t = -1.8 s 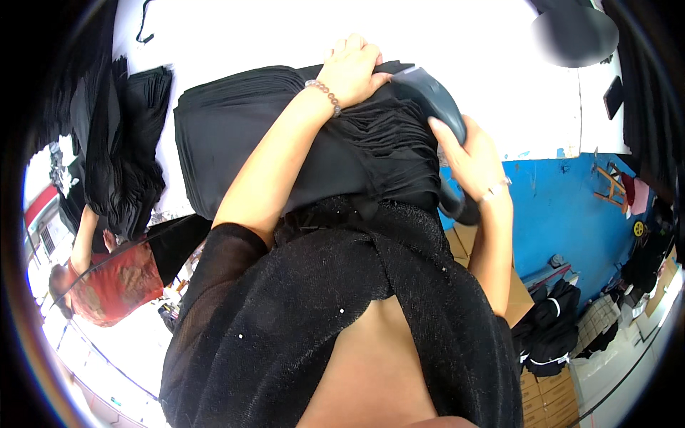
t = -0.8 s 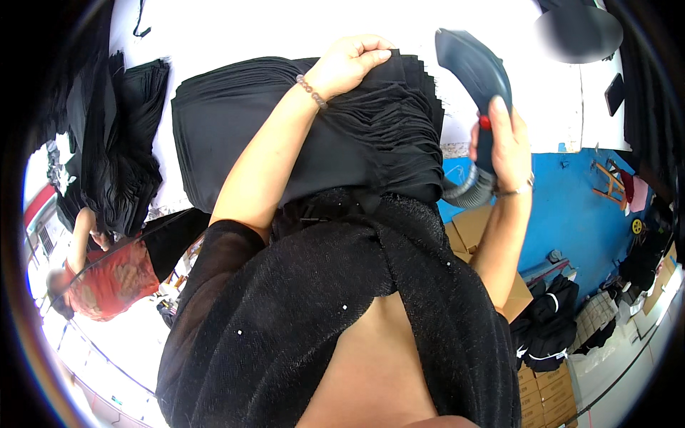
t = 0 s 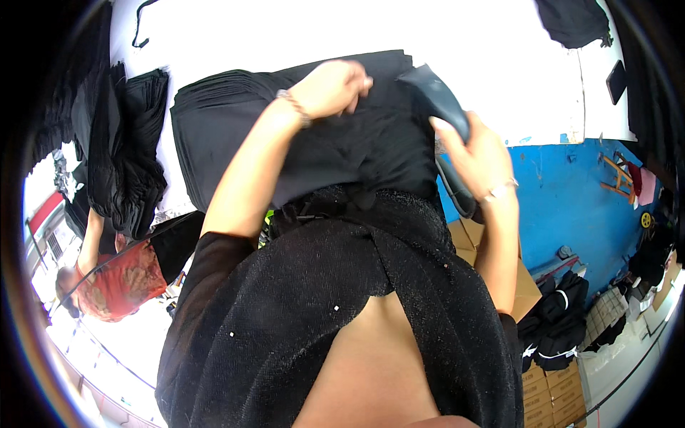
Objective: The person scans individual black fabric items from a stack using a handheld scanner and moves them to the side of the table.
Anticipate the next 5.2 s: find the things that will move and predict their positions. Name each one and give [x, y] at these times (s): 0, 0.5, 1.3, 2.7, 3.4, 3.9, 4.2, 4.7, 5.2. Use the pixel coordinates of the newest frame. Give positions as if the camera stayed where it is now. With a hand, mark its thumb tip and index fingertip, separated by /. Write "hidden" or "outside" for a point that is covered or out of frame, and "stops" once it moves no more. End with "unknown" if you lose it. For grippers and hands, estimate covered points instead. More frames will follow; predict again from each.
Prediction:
dark blue handheld scanner with hose: [445, 106] [449, 77] [443, 97] [473, 85] [449, 103] [438, 108] [447, 126] [446, 107] [452, 130]
stack of black fabric pieces: [304, 131] [308, 130] [304, 131] [306, 133] [312, 132] [310, 133] [309, 138] [319, 135] [322, 136]
left hand: [369, 79]/[360, 84] [404, 69]/[400, 57] [376, 85]/[363, 88] [383, 78]/[383, 84] [379, 70]/[379, 67] [382, 79]/[378, 67] [375, 76]/[368, 78] [389, 74]/[387, 63] [369, 89]/[368, 87]
right hand: [436, 113]/[459, 123] [450, 92]/[449, 113] [433, 108]/[453, 123] [473, 99]/[463, 120] [436, 117]/[457, 133] [426, 119]/[453, 134] [434, 132]/[457, 147] [439, 124]/[454, 140] [441, 134]/[458, 146]

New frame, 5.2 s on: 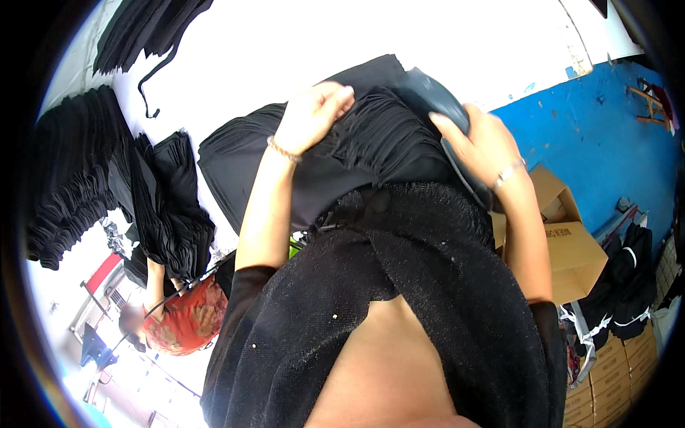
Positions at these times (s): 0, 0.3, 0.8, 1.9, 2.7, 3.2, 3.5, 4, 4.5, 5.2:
dark blue handheld scanner with hose: [442, 105] [443, 105] [429, 67] [432, 81] [451, 106] [426, 72] [433, 83] [422, 75] [449, 88] [491, 63]
stack of black fabric pieces: [324, 152] [322, 150] [324, 149] [323, 148] [323, 149] [325, 149] [321, 152] [322, 151] [320, 151] [327, 120]
left hand: [351, 95]/[351, 93] [366, 83]/[358, 70] [363, 75]/[360, 71] [377, 67]/[379, 62] [364, 80]/[364, 86] [378, 80]/[369, 65] [379, 71]/[378, 61] [376, 70]/[379, 57] [377, 71]/[384, 65] [316, 27]/[316, 23]
right hand: [428, 113]/[458, 119] [431, 111]/[459, 119] [427, 77]/[443, 106] [437, 91]/[447, 112] [444, 117]/[463, 121] [422, 89]/[442, 103] [432, 98]/[442, 108] [430, 93]/[435, 104] [445, 100]/[447, 112] [489, 87]/[487, 95]

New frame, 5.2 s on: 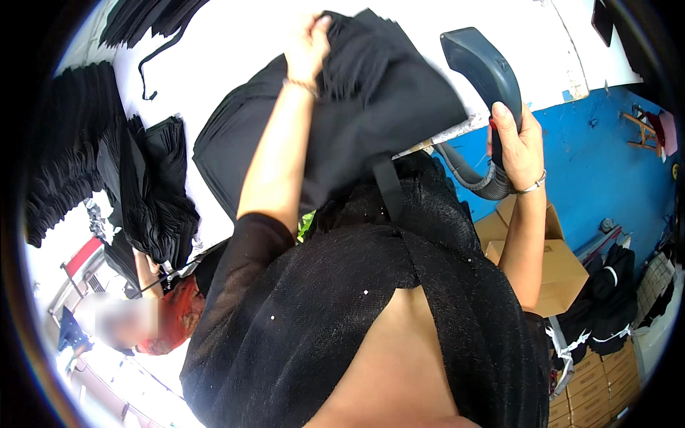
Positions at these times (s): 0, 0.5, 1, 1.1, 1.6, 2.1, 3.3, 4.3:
dark blue handheld scanner with hose: [496, 81] [451, 143] [448, 97] [457, 124] [441, 82] [446, 84] [417, 63] [412, 64]
stack of black fabric pieces: [326, 118] [332, 148] [332, 147] [327, 148] [322, 144] [320, 144] stops
left hand: [330, 24]/[330, 20] [353, 98]/[349, 117] [384, 80]/[373, 56] [381, 79]/[371, 58] [372, 73]/[369, 67] [367, 87]/[369, 85] [363, 71]/[358, 70] [375, 62]/[367, 60]
right hand: [491, 103]/[488, 110] [451, 172]/[466, 153] [438, 116]/[465, 119] [448, 134]/[470, 133] [437, 106]/[458, 113] [437, 93]/[462, 93] [413, 84]/[446, 85] [411, 86]/[448, 87]

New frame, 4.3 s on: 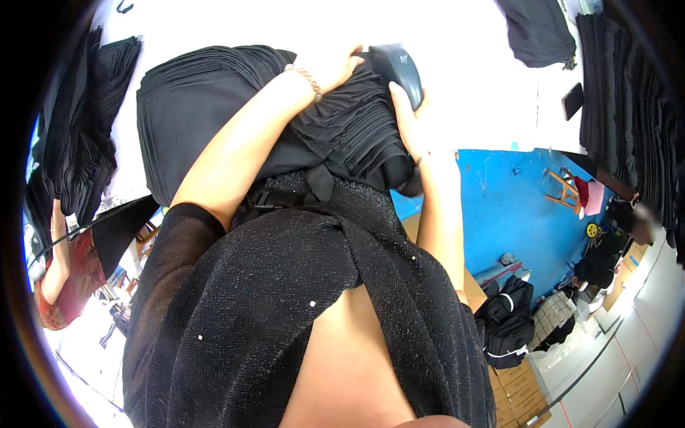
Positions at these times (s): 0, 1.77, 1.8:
dark blue handheld scanner with hose: [402, 75] [431, 80] [441, 83]
left hand: [366, 59]/[359, 53] [377, 64]/[375, 50] [379, 65]/[377, 53]
right hand: [396, 94]/[421, 105] [425, 93]/[428, 103] [437, 99]/[432, 109]

